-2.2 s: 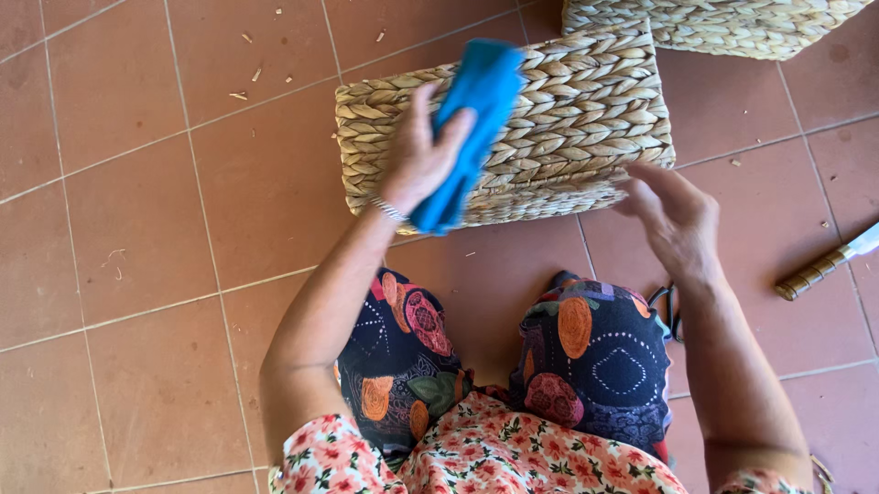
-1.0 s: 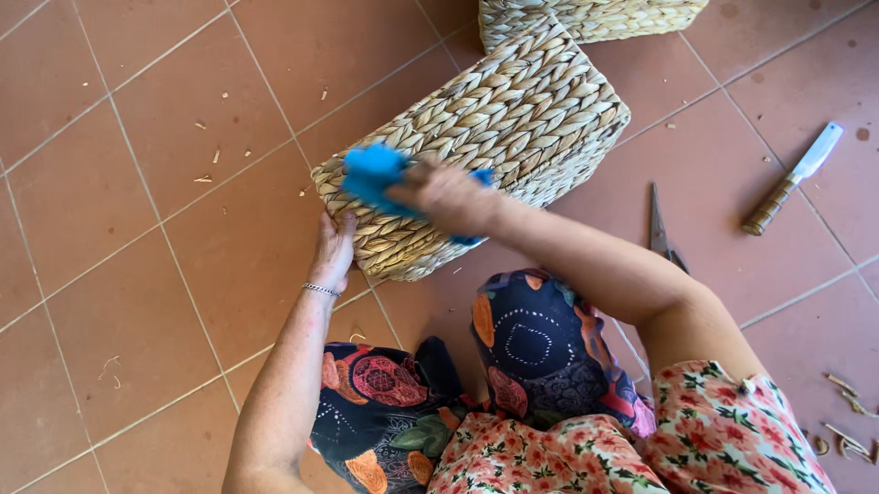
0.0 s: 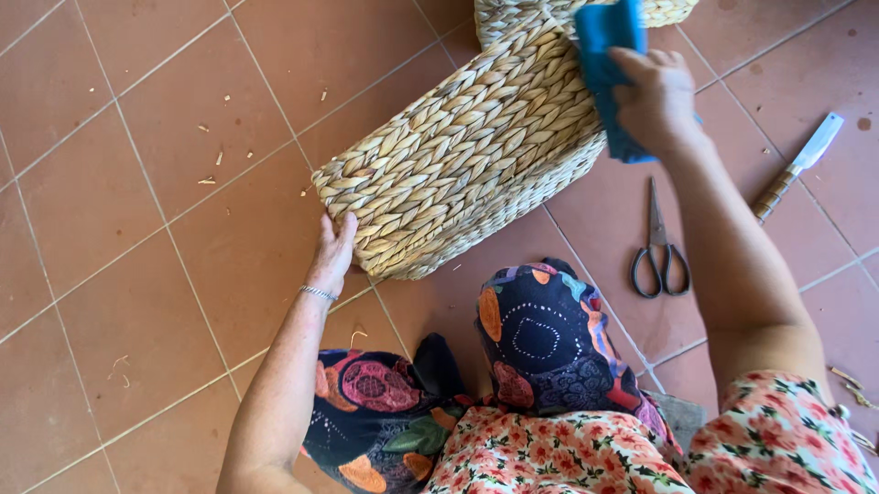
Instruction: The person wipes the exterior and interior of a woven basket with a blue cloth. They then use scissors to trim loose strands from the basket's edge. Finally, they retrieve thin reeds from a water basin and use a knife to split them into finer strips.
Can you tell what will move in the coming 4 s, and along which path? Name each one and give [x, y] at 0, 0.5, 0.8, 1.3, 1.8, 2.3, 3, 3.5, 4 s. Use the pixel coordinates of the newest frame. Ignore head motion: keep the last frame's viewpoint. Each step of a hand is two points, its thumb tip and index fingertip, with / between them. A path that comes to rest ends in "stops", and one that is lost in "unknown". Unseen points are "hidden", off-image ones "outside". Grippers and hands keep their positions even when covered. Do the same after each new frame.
blue cloth: [614, 71] [632, 68] [627, 51] [564, 73] [398, 188] [558, 86] [556, 94] [544, 110] [443, 144]
woven basket with handle slots: [464, 148] [453, 137] [458, 143] [468, 164] [419, 133] [392, 128] [415, 115] [388, 143] [346, 159]
left hand: [354, 215]/[337, 202] [382, 231]/[320, 174] [438, 207]/[347, 144] [446, 178]/[350, 120] [306, 156]/[251, 142] [258, 170]/[223, 155] [386, 158]/[317, 92] [312, 164]/[281, 125] [350, 147]/[303, 107]
right hand: [611, 94]/[604, 53] [629, 73]/[653, 31] [613, 81]/[635, 35] [553, 116]/[574, 71] [441, 218]/[421, 193] [550, 95]/[570, 57] [540, 110]/[556, 63] [537, 121]/[536, 87] [454, 202]/[462, 130]

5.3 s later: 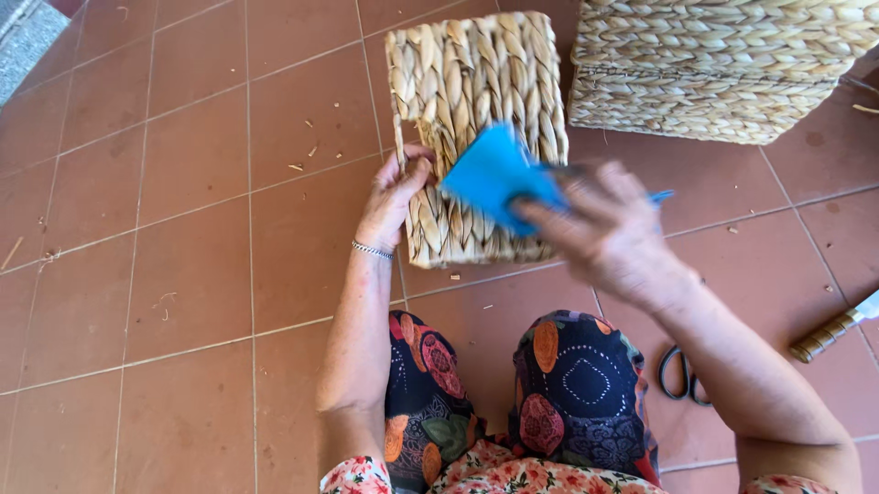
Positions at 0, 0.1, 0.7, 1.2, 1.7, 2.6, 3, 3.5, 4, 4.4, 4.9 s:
blue cloth: [508, 181] [486, 209] [470, 163] [516, 52] [441, 192] [426, 152] [486, 160] [502, 235] [421, 182] [491, 186] [510, 199]
woven basket with handle slots: [477, 134] [488, 138] [479, 141] [476, 168] [457, 142] [389, 141] [371, 176] [356, 178] [380, 171] [349, 190] [352, 194]
left hand: [427, 161]/[430, 157] [426, 167]/[431, 159] [418, 173]/[422, 152] [423, 187]/[429, 166] [394, 162]/[399, 161] [382, 164]/[419, 168] [436, 176]/[458, 167] [341, 190]/[373, 170] [343, 207]/[356, 178] [284, 224]/[295, 196] [304, 216]/[307, 201]
right hand: [546, 226]/[522, 202] [512, 255]/[488, 225] [513, 208]/[473, 195] [524, 97]/[508, 68] [485, 198]/[447, 206] [453, 191]/[433, 166] [473, 173]/[485, 135] [491, 225]/[503, 205] [420, 202]/[428, 159] [480, 195]/[489, 168] [500, 197]/[513, 179]

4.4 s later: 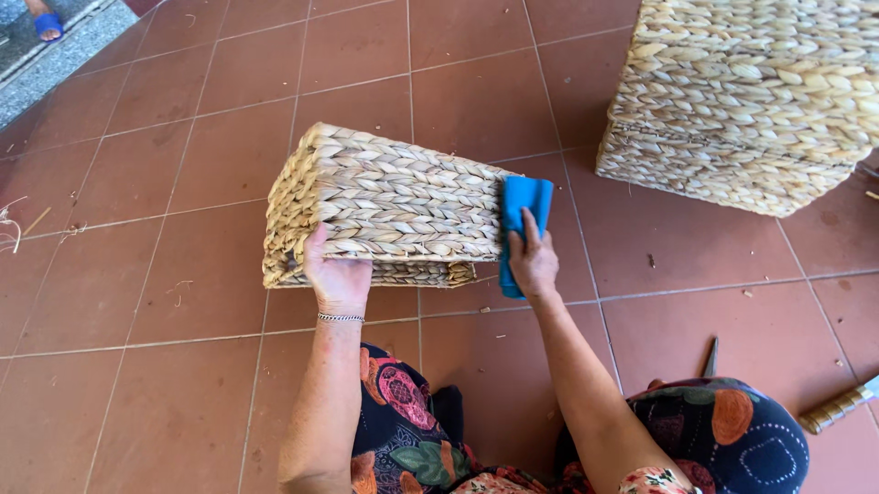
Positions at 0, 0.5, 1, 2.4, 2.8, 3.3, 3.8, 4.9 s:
blue cloth: [523, 226] [539, 241] [445, 218] [542, 232] [429, 214] [562, 252] [569, 241] [557, 226]
woven basket with handle slots: [387, 206] [388, 208] [412, 211] [386, 186] [394, 194] [391, 195] [421, 212] [417, 185]
left hand: [320, 227]/[335, 201] [339, 220]/[344, 205] [420, 229]/[428, 218] [338, 208]/[345, 199] [336, 209]/[344, 198] [307, 203]/[320, 188] [294, 209]/[321, 189] [366, 206]/[385, 187]
right hand: [511, 232]/[524, 208] [529, 238]/[545, 222] [438, 240]/[443, 202] [533, 227]/[548, 213] [422, 236]/[429, 203] [562, 231]/[571, 223] [542, 248]/[564, 216] [538, 218]/[549, 198]

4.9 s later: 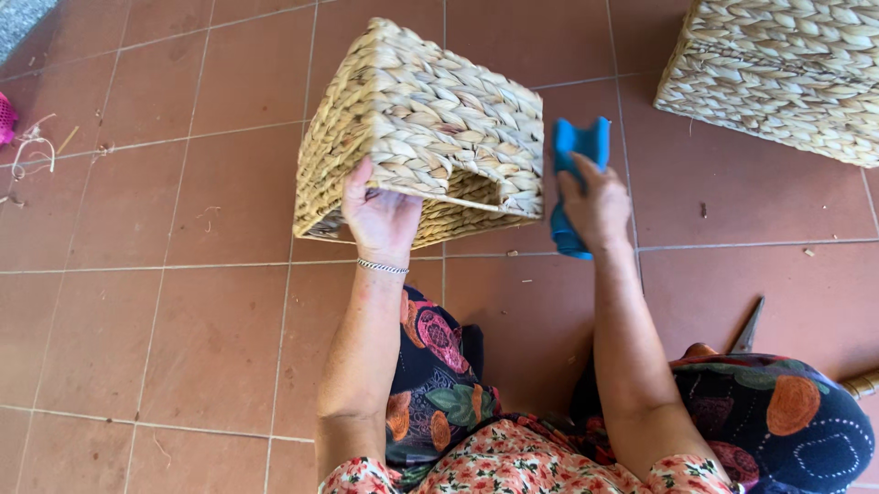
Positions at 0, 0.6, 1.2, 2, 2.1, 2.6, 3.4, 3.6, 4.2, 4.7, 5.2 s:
blue cloth: [578, 178] [525, 141] [553, 181] [509, 115] [516, 76] [497, 115] [502, 122] [574, 90] [532, 131] [521, 206] [689, 245]
woven basket with handle slots: [419, 137] [440, 138] [426, 116] [444, 147] [458, 156] [459, 154] [465, 153] [477, 143] [453, 130] [423, 108] [368, 87]
left hand: [363, 165]/[383, 140] [374, 170]/[402, 139] [393, 155]/[410, 128] [434, 178]/[437, 165] [441, 184]/[443, 170] [458, 193]/[456, 173] [459, 180]/[459, 166] [464, 173]/[461, 157] [427, 174]/[426, 158] [410, 157]/[406, 133] [331, 111]/[332, 106]
right hand: [557, 170]/[571, 146] [511, 158]/[522, 121] [543, 180]/[561, 154] [508, 161]/[498, 130] [513, 115]/[503, 82] [468, 177]/[480, 122] [492, 173]/[486, 116] [570, 134]/[578, 57] [538, 177]/[514, 150] [535, 251]/[506, 231] [657, 256]/[694, 214]

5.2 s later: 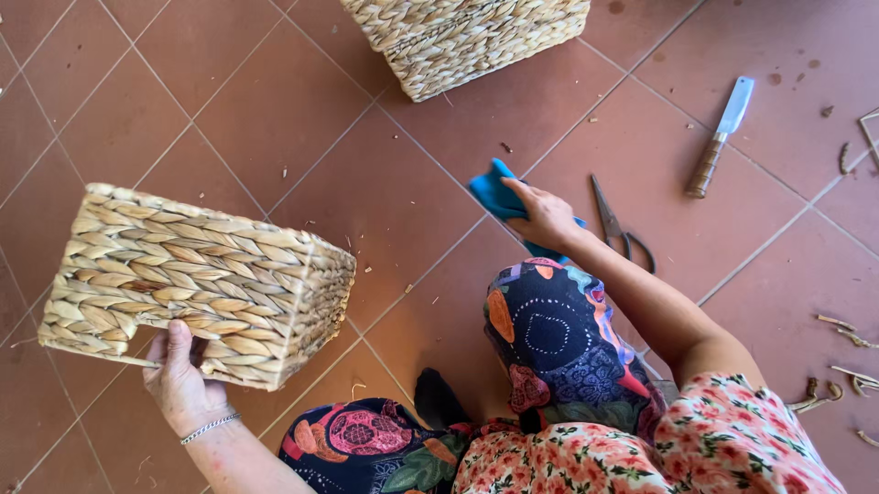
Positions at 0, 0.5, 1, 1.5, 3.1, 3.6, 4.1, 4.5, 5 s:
blue cloth: [511, 203] [577, 224] [544, 260] stops
woven basket with handle slots: [195, 285] [223, 259] [256, 210] [314, 202] outside [249, 17] [255, 17] [260, 19] [184, 164]
tall woven basket stack: [467, 38] [467, 38] [467, 38] [467, 38] [467, 38] [467, 38] [467, 38] [420, 101] [337, 196]
left hand: [174, 325]/[179, 318] [151, 302]/[171, 278] [151, 278]/[173, 235] [125, 267]/[157, 227] [88, 10]/outside [105, 40]/outside [215, 78]/[247, 57] [221, 81]/[257, 60] [171, 243]/[198, 212]
right hand: [509, 223]/[504, 178] [564, 241]/[565, 213] [527, 174]/[516, 170] [556, 166]/[530, 148] unknown

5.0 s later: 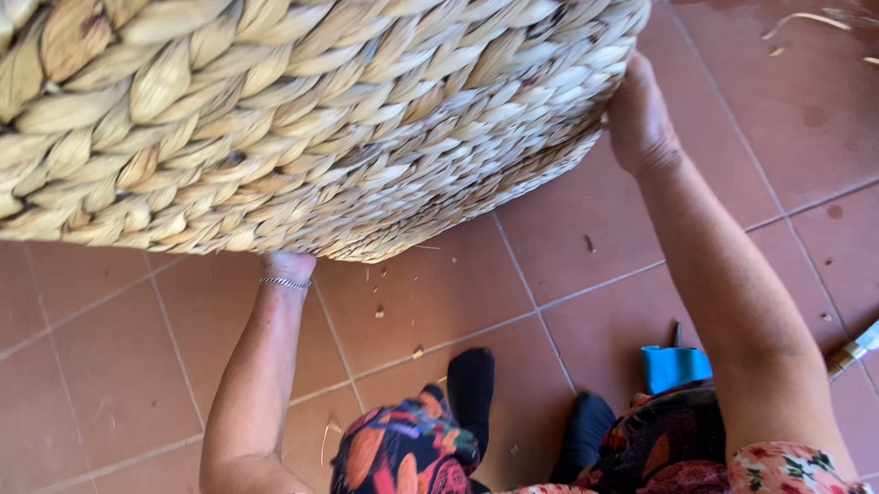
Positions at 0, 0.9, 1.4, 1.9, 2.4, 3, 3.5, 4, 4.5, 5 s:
blue cloth: [676, 368] hidden hidden hidden hidden hidden hidden hidden [617, 269] [664, 237]
woven basket with handle slots: [316, 117] [132, 488] [185, 491] outside outside [127, 491] [142, 458] [80, 412] [102, 258] [135, 202]
tall woven basket stack: [474, 203] [339, 416] [353, 428] [344, 427] [326, 444] [314, 461] [319, 440] [309, 420] [242, 290] [260, 265]
left hand: [256, 200]/[290, 174] outside outside outside outside outside outside [294, 476]/[271, 460] [336, 369]/[321, 355] [349, 312]/[340, 296]
right hand: [616, 50]/[571, 44] [309, 298]/[307, 299] [336, 298]/[327, 305] [338, 295]/[349, 298] [305, 315]/[301, 323] [307, 365]/[290, 312] [349, 370]/[342, 333] [541, 256]/[539, 204] [610, 283]/[637, 254] [629, 252]/[650, 237]

